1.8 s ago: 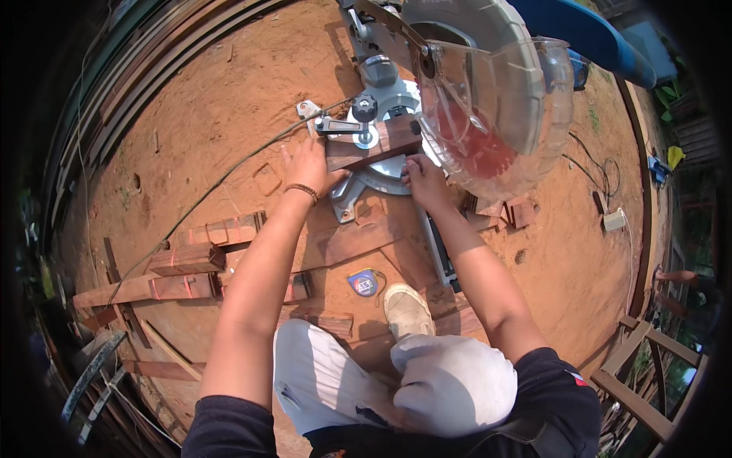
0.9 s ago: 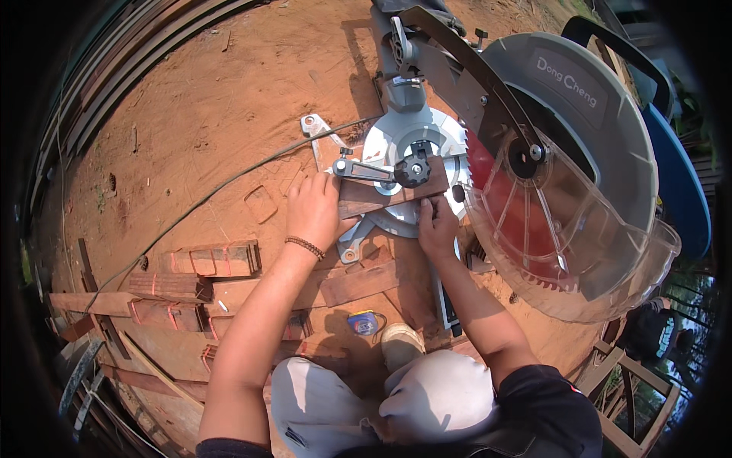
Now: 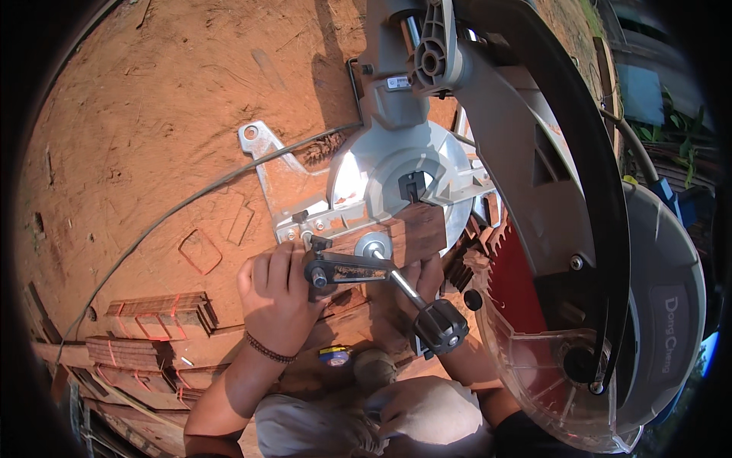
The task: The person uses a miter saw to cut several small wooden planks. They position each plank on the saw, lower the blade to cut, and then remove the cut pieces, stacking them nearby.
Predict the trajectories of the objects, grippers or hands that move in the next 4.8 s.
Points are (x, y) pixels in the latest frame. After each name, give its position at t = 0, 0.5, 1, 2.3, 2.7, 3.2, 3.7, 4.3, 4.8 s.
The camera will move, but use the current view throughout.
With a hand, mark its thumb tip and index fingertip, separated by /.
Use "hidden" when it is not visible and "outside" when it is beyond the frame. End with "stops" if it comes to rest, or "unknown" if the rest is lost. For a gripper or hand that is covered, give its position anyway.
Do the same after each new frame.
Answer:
bundle of short reddish wooden planks: (380, 244) (377, 240) (363, 220) (343, 230) (337, 230) (340, 231) (334, 235) (314, 345) outside
left hand: (319, 297)/(303, 247) (319, 289)/(302, 248) (314, 263)/(292, 222) (281, 283)/(257, 236) (277, 282)/(255, 234) (280, 286)/(260, 239) (278, 274)/(251, 233) (269, 378)/(242, 358) outside
right hand: (414, 258)/(414, 240) (412, 248)/(408, 236) (407, 228)/(409, 218) (415, 225)/(408, 223) (416, 219)/(414, 205) (416, 221)/(412, 210) (411, 223)/(408, 229) (374, 331)/(364, 297) outside/(477, 453)

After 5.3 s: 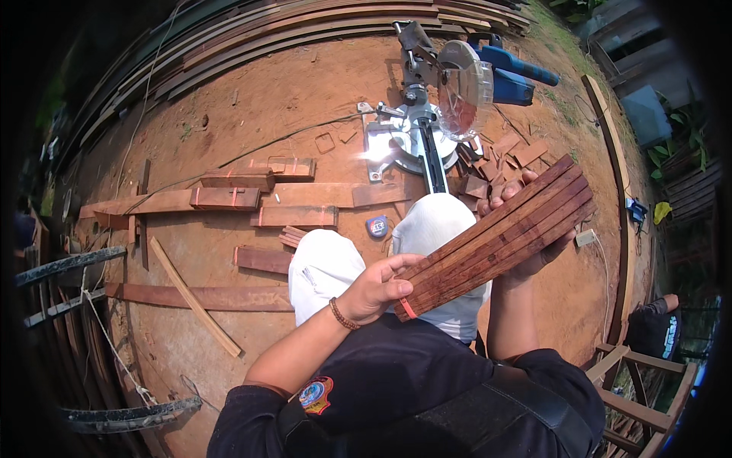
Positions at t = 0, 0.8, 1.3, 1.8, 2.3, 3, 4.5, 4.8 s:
bundle of short reddish wooden planks: (494, 238) (510, 246) (496, 218) (499, 213) (466, 222) (418, 194) (380, 238) (387, 228)
left hand: (411, 284)/(429, 261) (408, 273)/(436, 260) (421, 273)/(423, 232) (423, 291)/(419, 233) (376, 227)/(386, 251) (368, 267)/(362, 223) (334, 273)/(350, 264) (324, 264)/(341, 256)
right hand: (581, 245)/(529, 172) (595, 242)/(552, 170) (564, 214)/(517, 161) (579, 206)/(529, 150) (538, 200)/(488, 155) (476, 177)/(433, 145) (400, 302)/(363, 216) (413, 321)/(352, 251)

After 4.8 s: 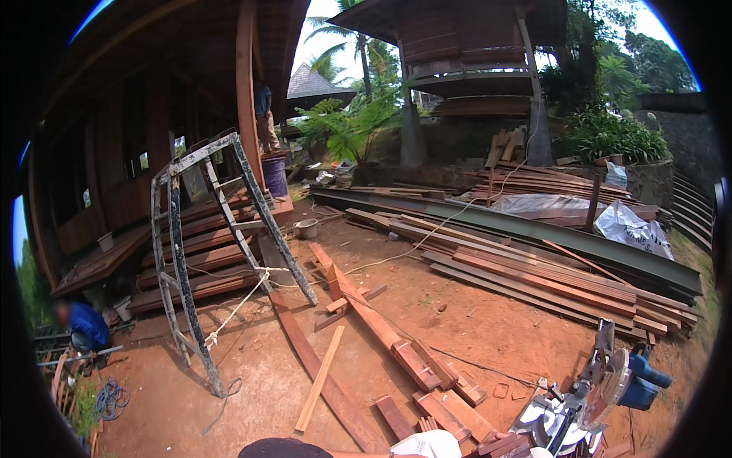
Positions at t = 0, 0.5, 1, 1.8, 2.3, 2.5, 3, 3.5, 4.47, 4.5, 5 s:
bundle of short reddish wooden planks: (503, 447) (484, 453) (480, 432) (471, 392) (467, 383) (474, 382) (465, 383) (467, 389) (467, 403) (467, 404) (470, 393)
left hand: (443, 446)/(456, 451) (446, 446)/(456, 452) (447, 451)/outside (465, 379)/(481, 374) (441, 367)/(467, 358) (448, 371)/(473, 360) (439, 365)/(459, 355) (449, 363)/(462, 352) (450, 370)/(462, 367) (451, 370)/(463, 367) (449, 364)/(463, 356)
right hand: outside/(483, 437) outside/(467, 449) outside/(481, 438) (505, 400)/(505, 386) (467, 446)/(495, 426) (473, 441)/(507, 421) (471, 445)/(501, 421) (470, 442)/(509, 418) (472, 449)/(509, 425) (472, 450)/(508, 426) (479, 445)/(511, 419)

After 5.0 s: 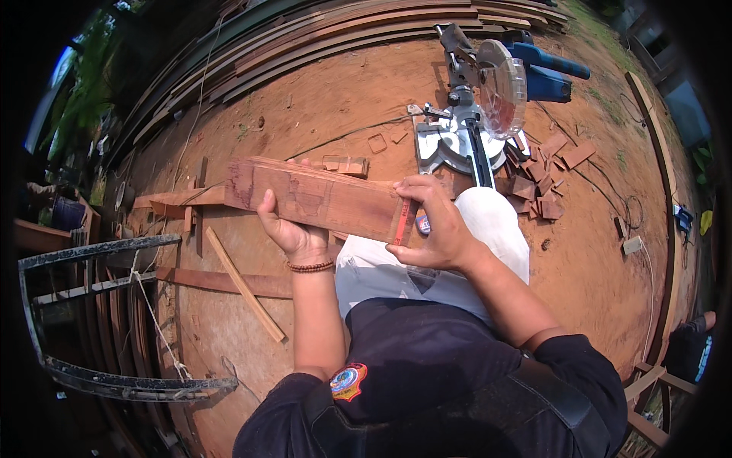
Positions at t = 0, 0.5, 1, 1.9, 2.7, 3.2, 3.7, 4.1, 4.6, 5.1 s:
bundle of short reddish wooden planks: (320, 200) (337, 211) (323, 204) (305, 209) (328, 221) (300, 215) (310, 207) (313, 203) (420, 201) (414, 207)
left hand: (267, 194)/(280, 164) (286, 182)/(312, 161) (275, 189)/(292, 169) (281, 214)/(262, 204) (291, 209)/(303, 192) (265, 217)/(267, 203) (279, 215)/(263, 202) (266, 205)/(274, 188) (387, 263)/(399, 269) (434, 244)/(423, 203)
right hand: (394, 245)/(401, 193) (382, 230)/(416, 222) (388, 239)/(397, 194) (398, 218)/(386, 171) (386, 221)/(412, 223) (379, 238)/(381, 191) (404, 224)/(398, 173) (385, 237)/(401, 161) (413, 216)/(426, 166) (408, 225)/(437, 145)

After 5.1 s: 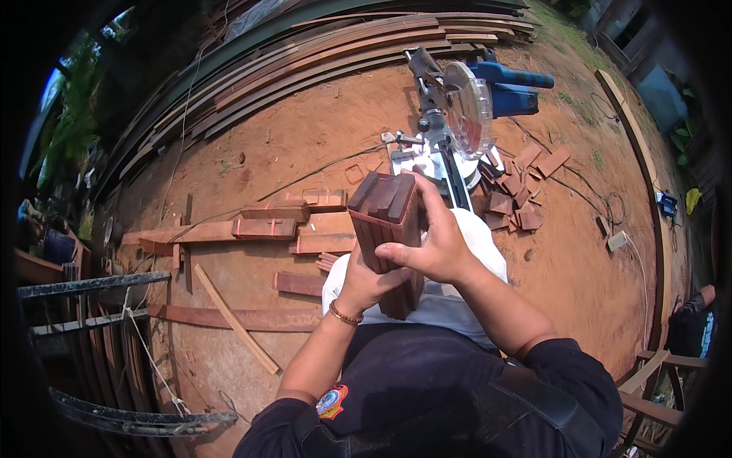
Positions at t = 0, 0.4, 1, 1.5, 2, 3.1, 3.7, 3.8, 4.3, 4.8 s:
bundle of short reddish wooden planks: (387, 238) (355, 248) (308, 252) (345, 237) (332, 211) (408, 175) (424, 174) (426, 174) (427, 173) (422, 162)
left hand: (410, 270)/(397, 232) (382, 280)/(375, 237) (329, 280)/(311, 232) (350, 239)/(358, 219) (340, 214)/(344, 197) (360, 165)/(371, 170) (400, 173)/(390, 168) (399, 172)/(390, 168) (416, 149)/(415, 139) (396, 165)/(384, 160)
right hand: (381, 256)/(404, 177) (382, 302)/(383, 238) (457, 235)/(452, 204) (360, 264)/(372, 227) (363, 257)/(362, 198) (440, 191)/(430, 166) (457, 184)/(456, 156) (454, 185)/(457, 157) (455, 183)/(458, 155) (460, 162)/(468, 143)

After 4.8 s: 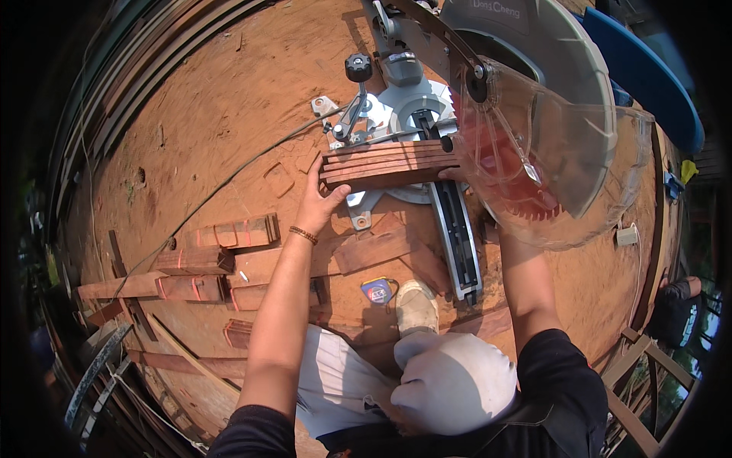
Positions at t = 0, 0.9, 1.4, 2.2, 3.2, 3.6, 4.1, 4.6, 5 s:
saw hold-down clamp with black knob: (353, 101) (353, 101) (353, 101) (353, 101) (353, 101) (353, 101) (363, 96) (373, 129) (367, 133)
left hand: (341, 176)/(319, 156) (328, 169)/(314, 161) (340, 196)/(319, 154) (333, 194)/(316, 151) (335, 188)/(323, 160) (313, 171)/(318, 160) (356, 127)/(340, 123) (354, 143)/(360, 126) (351, 162)/(319, 118)
right hand: (460, 164)/(472, 125) (437, 174)/(451, 164) (440, 167)/(454, 148) (437, 165)/(440, 144) (446, 161)/(448, 147) (445, 158)/(446, 144) (443, 166)/(454, 153) (434, 172)/(449, 160) (434, 176)/(451, 165)

